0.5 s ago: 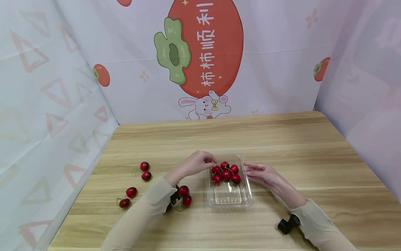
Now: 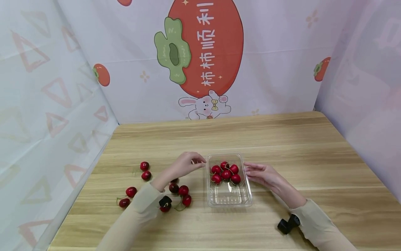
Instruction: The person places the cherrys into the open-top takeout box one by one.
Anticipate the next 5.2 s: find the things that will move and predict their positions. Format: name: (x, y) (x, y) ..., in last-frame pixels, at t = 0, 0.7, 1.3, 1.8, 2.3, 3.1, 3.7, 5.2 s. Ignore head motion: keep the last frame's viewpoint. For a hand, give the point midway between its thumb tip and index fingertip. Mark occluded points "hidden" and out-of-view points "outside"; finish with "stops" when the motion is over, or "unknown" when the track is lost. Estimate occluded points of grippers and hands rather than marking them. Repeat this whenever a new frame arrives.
left hand: (205, 165) (185, 170) (170, 175) (164, 180) (164, 184) (163, 186) (165, 185) (166, 181)

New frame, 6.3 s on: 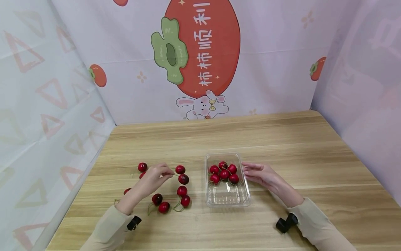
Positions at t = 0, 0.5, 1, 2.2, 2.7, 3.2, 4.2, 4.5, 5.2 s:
pair of red cherries: (182, 174) (191, 174) (200, 176) (214, 184) (216, 189) (216, 192) stops
left hand: (172, 177) (182, 177) (192, 177) (206, 183) (210, 187) (211, 189) (205, 187) (199, 186) (186, 188)

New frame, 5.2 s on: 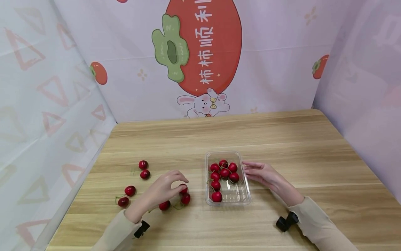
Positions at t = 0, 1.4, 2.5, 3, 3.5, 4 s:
left hand: (186, 186) (178, 205) (179, 210) stops

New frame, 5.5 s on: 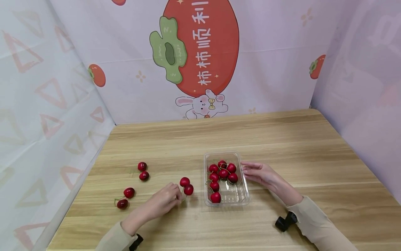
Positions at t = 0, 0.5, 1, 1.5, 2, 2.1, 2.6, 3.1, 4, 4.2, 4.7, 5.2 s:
pair of red cherries: (187, 186) (193, 179) (203, 177) (215, 176) (220, 179) (221, 179) (225, 181) (224, 185) (225, 188) stops
left hand: (181, 203) (185, 196) (195, 193) (205, 193) (212, 194) (213, 194) (215, 194) (216, 195) (217, 196) (218, 195) (214, 195) (209, 193)

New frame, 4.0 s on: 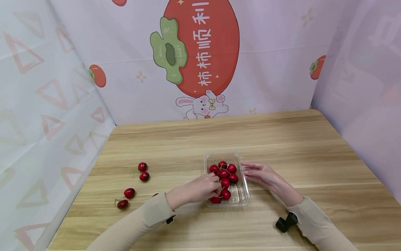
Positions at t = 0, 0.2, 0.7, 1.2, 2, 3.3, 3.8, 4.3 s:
left hand: (218, 197) (218, 196) (215, 195) (209, 193) (190, 192) (161, 195) (153, 202) (153, 209)

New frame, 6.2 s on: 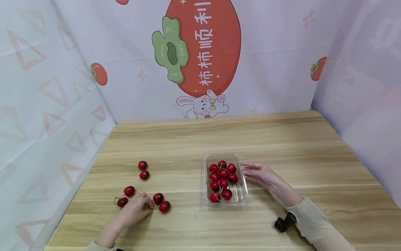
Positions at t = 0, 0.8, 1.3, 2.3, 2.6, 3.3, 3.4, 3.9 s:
pair of red cherries: (162, 202) (163, 203) (167, 199) (179, 186) (185, 184) (200, 180) (203, 179) (214, 180)
left hand: (151, 213) (152, 211) (155, 205) (168, 191) (174, 188) (189, 182) (192, 182) (204, 182)

